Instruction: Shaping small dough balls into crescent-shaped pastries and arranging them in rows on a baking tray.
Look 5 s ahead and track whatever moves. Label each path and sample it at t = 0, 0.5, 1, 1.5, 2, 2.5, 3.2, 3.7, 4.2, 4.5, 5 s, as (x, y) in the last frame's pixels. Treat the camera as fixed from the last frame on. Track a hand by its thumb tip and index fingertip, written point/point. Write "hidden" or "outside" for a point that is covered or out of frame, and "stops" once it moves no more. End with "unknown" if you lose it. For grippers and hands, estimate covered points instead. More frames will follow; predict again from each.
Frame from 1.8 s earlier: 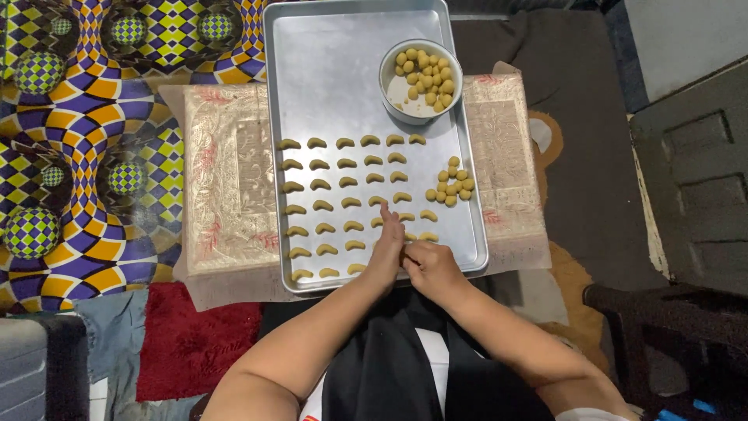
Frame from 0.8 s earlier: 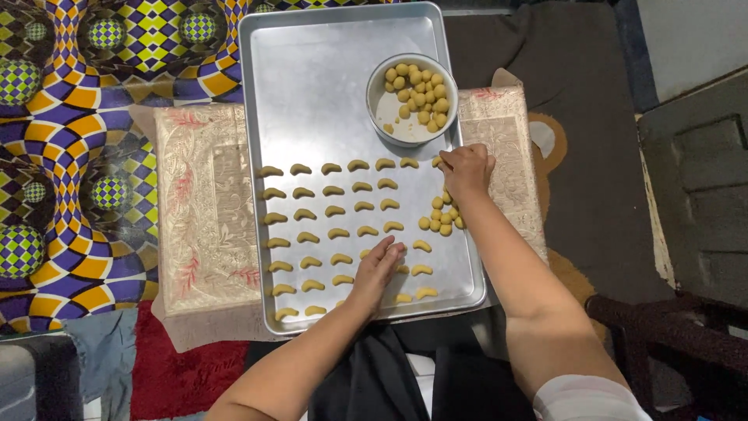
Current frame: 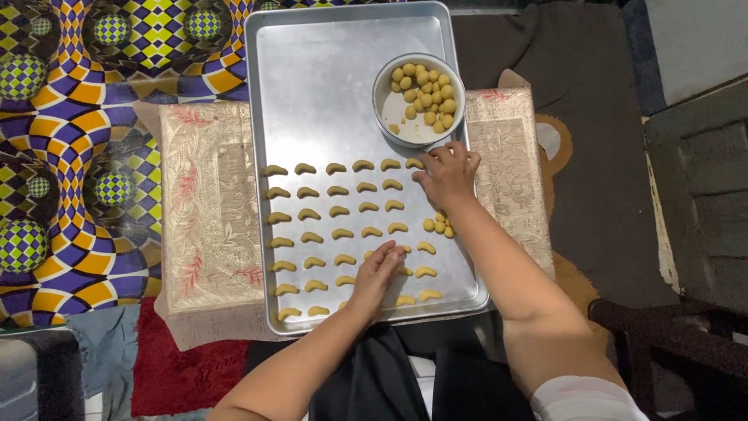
crescent-shaped dough piece: (425, 270) (425, 270) (425, 270) (425, 270) (425, 270) (425, 270) (428, 265) (431, 254) stops
left hand: (395, 252)/(393, 242) (394, 253)/(392, 243) (394, 255)/(392, 244) (387, 256)/(386, 244) (390, 265)/(388, 254) (386, 279)/(389, 269) (373, 270)/(397, 269) (352, 269)/(387, 270) stops
right hand: (413, 172)/(422, 159) (422, 167)/(427, 160) (450, 165)/(452, 153) (450, 168)/(458, 152) (447, 246)/(455, 235) (467, 255)/(464, 228) (432, 272)/(433, 259) (432, 259)/(433, 248) (428, 287)/(430, 275) (432, 282)/(432, 271) (436, 261)/(441, 251)

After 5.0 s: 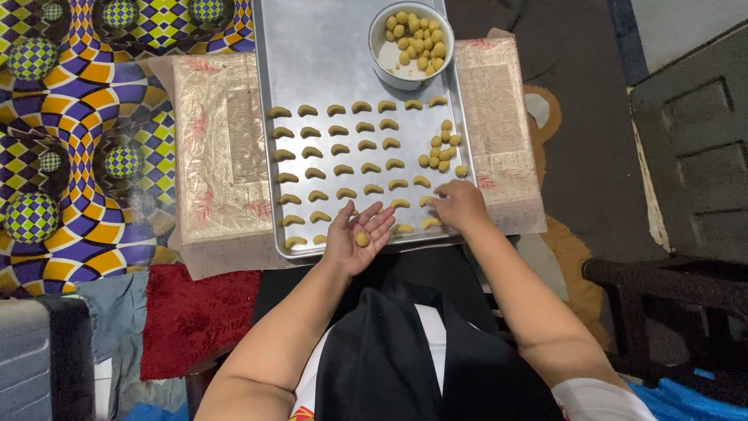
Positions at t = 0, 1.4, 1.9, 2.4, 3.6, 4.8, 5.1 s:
left hand: (351, 201)/(381, 204) (416, 238)/(407, 215) (331, 204)/(396, 193) (349, 200)/(422, 209) (344, 203)/(384, 208) (343, 202)/(394, 198) (346, 211)/(398, 200)
right hand: (430, 204)/(434, 196) (355, 273)/(365, 200) (372, 245)/(389, 189) (362, 255)/(389, 186) (345, 273)/(369, 203) (350, 272)/(370, 203) (371, 229)/(403, 175)

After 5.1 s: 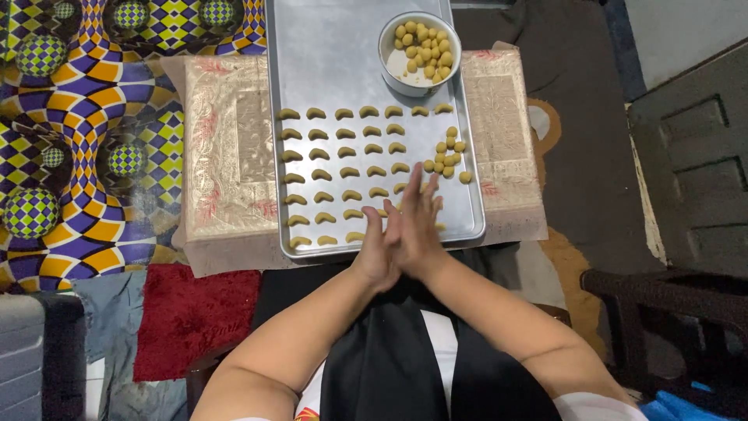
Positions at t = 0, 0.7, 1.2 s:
left hand: (355, 208)/(404, 198) (347, 196)/(422, 197) (346, 192)/(410, 193)
right hand: (378, 226)/(411, 174) (386, 236)/(419, 170) (368, 267)/(394, 188)

